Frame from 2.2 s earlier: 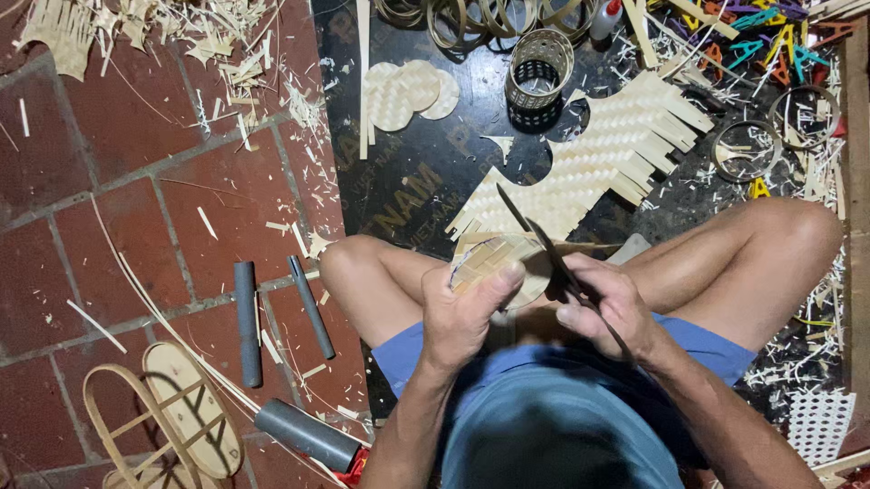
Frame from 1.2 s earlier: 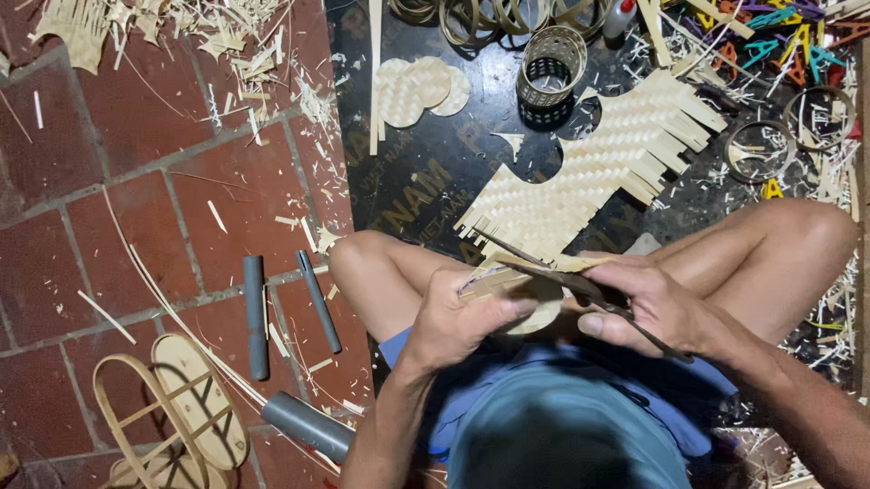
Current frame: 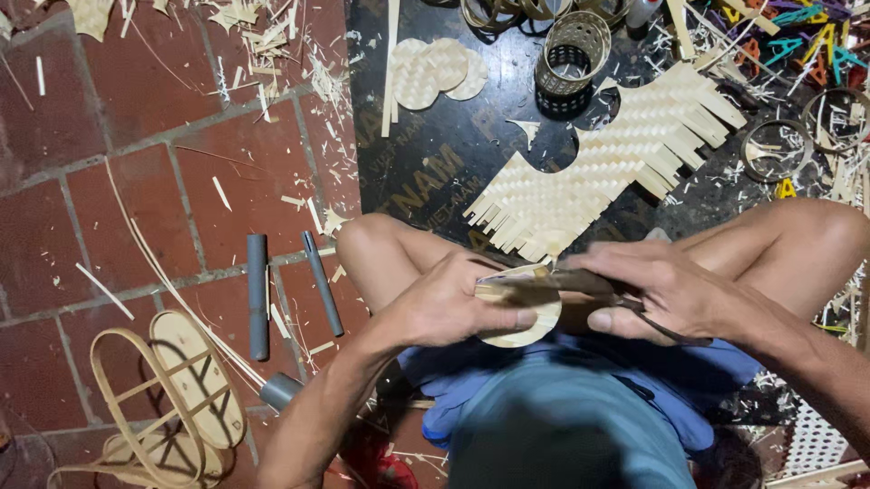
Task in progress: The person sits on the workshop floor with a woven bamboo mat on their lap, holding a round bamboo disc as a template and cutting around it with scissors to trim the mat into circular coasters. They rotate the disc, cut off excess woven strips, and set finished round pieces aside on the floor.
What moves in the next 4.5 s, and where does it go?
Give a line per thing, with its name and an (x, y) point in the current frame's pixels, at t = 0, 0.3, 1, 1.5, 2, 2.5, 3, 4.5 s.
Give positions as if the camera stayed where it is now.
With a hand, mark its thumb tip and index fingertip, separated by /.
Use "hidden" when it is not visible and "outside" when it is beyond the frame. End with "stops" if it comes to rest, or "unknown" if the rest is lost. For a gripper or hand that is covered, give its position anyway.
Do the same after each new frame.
large dark metal scissors: (587, 284) (581, 289) (584, 278) (569, 301) (572, 298) (568, 280) (550, 304) (585, 198)
woven bamboo template disc: (518, 310) (514, 312) (503, 299) (497, 319) (491, 328) (470, 305) (477, 302) (545, 217)
round woven bamboo coaster: (518, 306) (515, 309) (506, 294) (507, 314) (503, 326) (494, 295) (499, 293) (514, 214)
left hand: (527, 320)/(536, 300) (524, 325)/(534, 295) (496, 308)/(516, 271) (489, 324)/(515, 302) (485, 342)/(501, 312) (481, 309)/(489, 269) (488, 307)/(494, 266) (490, 206)/(496, 198)
right hand: (591, 319)/(563, 266) (585, 317)/(555, 278) (590, 303)/(574, 262) (579, 324)/(557, 269) (592, 317)/(566, 266) (566, 322)/(546, 276) (543, 337)/(527, 285) (562, 217)/(557, 199)

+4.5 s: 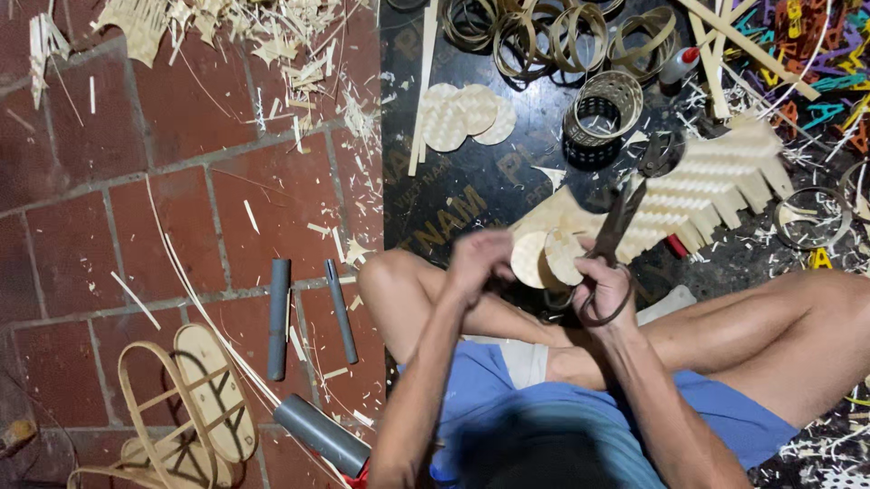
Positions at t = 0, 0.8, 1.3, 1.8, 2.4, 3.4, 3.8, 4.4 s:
large dark metal scissors: (608, 242) (742, 306) (711, 292) (706, 290) (769, 329) (641, 302) (640, 302) (651, 299)
woven bamboo mat: (666, 201) (666, 201) (666, 201) (669, 211) (686, 225) (750, 275) (736, 264) (751, 270)
woven bamboo template disc: (565, 257) (682, 324) (653, 316) (641, 315) (661, 338) (593, 319) (592, 325) (591, 328)
round woven bamboo coaster: (534, 258) (493, 196) (466, 155) (444, 154) stops
left hand: (510, 242)/(517, 233) (562, 264)/(552, 218) (462, 159)/(434, 133) (567, 236)/(563, 218) (556, 281)/(552, 308) (552, 311)/(576, 307) (555, 324)/(580, 319) (553, 331)/(577, 321)
right hand: (583, 260)/(579, 239) (700, 325)/(701, 288) (675, 318)/(673, 282) (664, 316)/(669, 281) (694, 358)/(734, 314) (614, 328)/(652, 280) (616, 335)/(655, 285) (618, 334)/(672, 287)

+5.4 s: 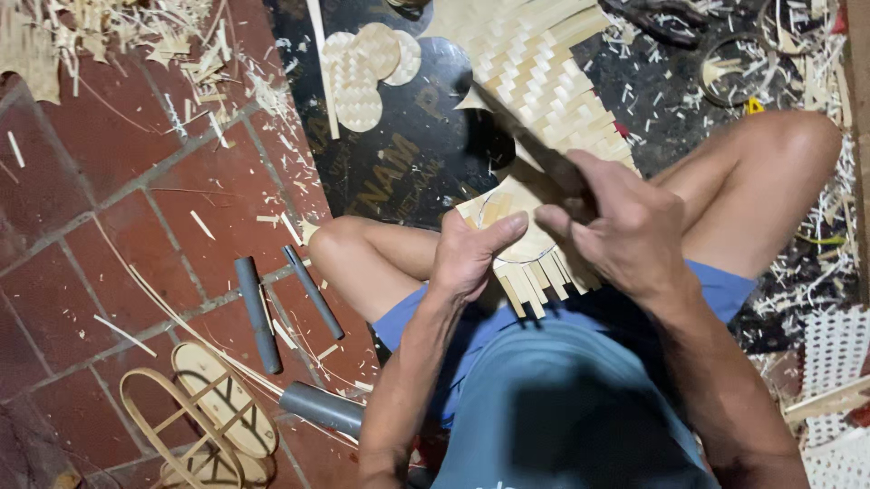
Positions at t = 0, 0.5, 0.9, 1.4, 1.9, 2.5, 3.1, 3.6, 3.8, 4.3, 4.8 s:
large dark metal scissors: (560, 174) (598, 223) (536, 208) (539, 210) (557, 228) (572, 235) (567, 250) (572, 266) (559, 261) (557, 280) (562, 270)
woven bamboo mat: (537, 102) (388, 40) (416, 56) (402, 62) (442, 67) (479, 70) (512, 94) (530, 113) (498, 108) (516, 120) (527, 99)
woven bamboo template disc: (518, 225) (451, 135) (476, 142) (481, 170) (496, 194) (506, 216) (498, 238) (491, 260) (478, 257) (480, 279) (483, 265)
left hand: (520, 218)/(522, 196) (439, 136)/(438, 105) (465, 146)/(465, 116) (472, 171)/(453, 145) (488, 197)/(479, 173) (498, 219)/(495, 192) (495, 238)/(498, 217) (487, 258)/(491, 231) (480, 259)/(485, 225) (473, 278)/(475, 255) (477, 267)/(480, 246)
right hand: (544, 212)/(569, 157) (583, 230)/(587, 195) (525, 251)/(518, 217) (530, 253)/(520, 207) (555, 269)/(527, 227) (569, 282)/(533, 236) (557, 299)/(527, 264) (563, 309)/(542, 264) (548, 296)/(527, 275) (588, 324)/(545, 318) (594, 304)/(546, 273)

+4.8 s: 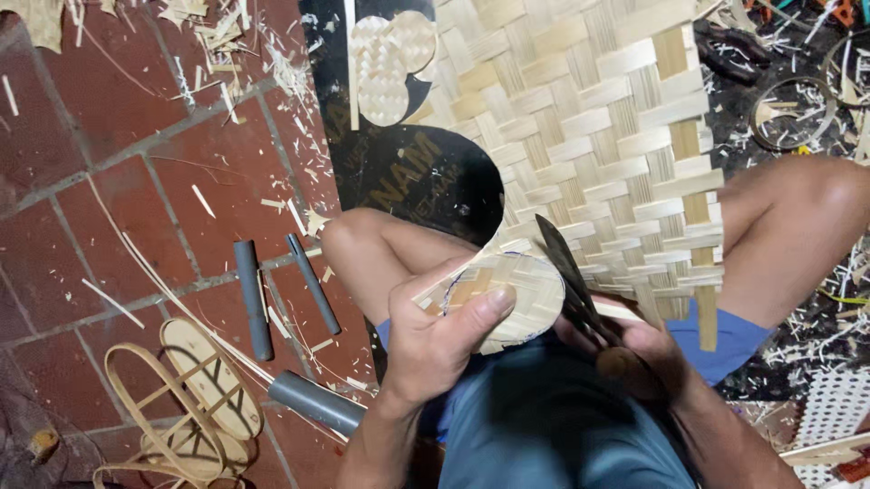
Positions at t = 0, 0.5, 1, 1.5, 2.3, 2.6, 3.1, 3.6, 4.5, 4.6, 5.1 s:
large dark metal scissors: (579, 302) (578, 306) (568, 305) (572, 309) (569, 305) (588, 305) (589, 230) (653, 223) (570, 258) (569, 257) (569, 267)
woven bamboo mat: (578, 129) (609, 129) (648, 144) (750, 167) (715, 185) (705, 241) (595, 83) stops
woven bamboo template disc: (504, 296) (506, 311) (498, 315) (506, 324) (503, 340) (503, 339) (504, 301) (518, 237) (505, 245) (505, 248) (504, 263)
round woven bamboo coaster: hidden hidden hidden hidden hidden (495, 341) (497, 296) (521, 225) (505, 236) (504, 240) (501, 254)
left hand: (498, 299)/(503, 274) (511, 311)/(525, 282) (503, 312)/(521, 287) (511, 320)/(528, 297) (508, 342)/(536, 311) (505, 345)/(537, 312) (495, 309)/(519, 288) (524, 239)/(532, 214) (513, 246)/(517, 223) (513, 248)/(520, 230) (515, 267)/(523, 245)
right hand: (611, 345)/(561, 300) (577, 312)/(551, 335) (587, 320)/(550, 320) (612, 368)/(563, 317) (603, 382)/(573, 291) (615, 374)/(578, 289) (550, 300)/(555, 247) (555, 264)/(590, 219) (564, 317)/(548, 268) (560, 316)/(547, 275) (566, 319)/(556, 254)

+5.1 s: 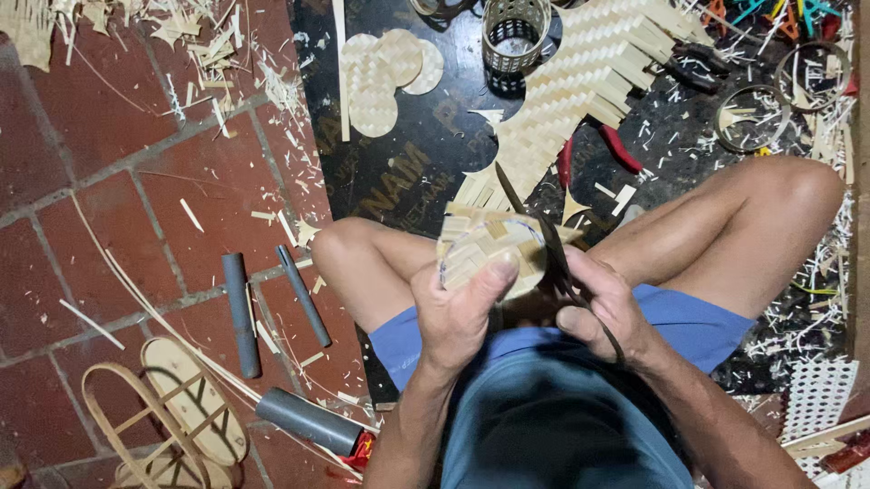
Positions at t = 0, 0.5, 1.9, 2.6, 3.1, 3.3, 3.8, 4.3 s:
large dark metal scissors: (557, 265) (561, 267) (570, 285) (576, 289) (571, 283) (574, 291) (565, 299) (555, 301)
woven bamboo template disc: (495, 259) (497, 271) (500, 295) (490, 303) (480, 301) (469, 296) (489, 318) (497, 330)
round woven bamboo coaster: (492, 251) (495, 265) (500, 287) (491, 296) (481, 297) (471, 292) (492, 314) (497, 326)
left hand: (506, 263)/(513, 242) (511, 275)/(519, 260) (510, 304)/(525, 289) (500, 315)/(515, 294) (488, 313)/(500, 302) (476, 306)/(487, 287) (494, 332)/(515, 302) (502, 350)/(516, 319)
right hand: (557, 314)/(544, 255) (568, 317)/(550, 265) (593, 344)/(555, 273) (574, 328)/(561, 290) (580, 327)/(564, 286) (609, 345)/(546, 281) (611, 367)/(543, 283) (587, 365)/(539, 280)

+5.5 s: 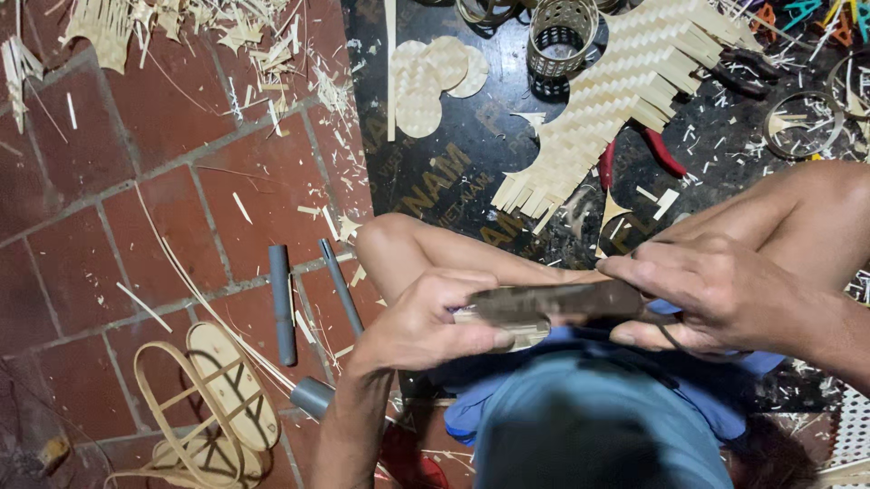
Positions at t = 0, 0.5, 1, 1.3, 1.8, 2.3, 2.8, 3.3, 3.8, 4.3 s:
large dark metal scissors: (591, 302) (593, 293) (596, 296) (602, 290) (611, 198) (706, 195) (737, 235) outside (802, 270) outside
woven bamboo mat: (612, 92) (612, 92) (612, 92) (612, 92) (612, 92) (612, 92) (633, 65) (699, 98) (695, 304) (730, 290)
woven bamboo template disc: (503, 327) (495, 312) (507, 319) (528, 308) (529, 254) (628, 221) (652, 252) (774, 260) (718, 286) (824, 293)
round woven bamboo coaster: (503, 325) (492, 311) (504, 319) (523, 309) (519, 264) (420, 136) (395, 103) stops
left hand: (496, 338)/(504, 316) (506, 322)/(537, 302) (522, 323)/(545, 293) (523, 324)/(552, 289) (513, 252)/(530, 240) (416, 140)/(403, 139) (566, 135)/(559, 112) (605, 158)/(588, 163) (579, 311)/(574, 312) (609, 217)/(595, 233)
right hand: (624, 340)/(598, 266) (610, 337)/(593, 238) (614, 336)/(596, 242) (623, 320)/(602, 252) (569, 248)/(571, 210) (657, 222)/(664, 202) (685, 258)/(691, 237) (820, 269)/(854, 241) (759, 290)/(776, 267) outside

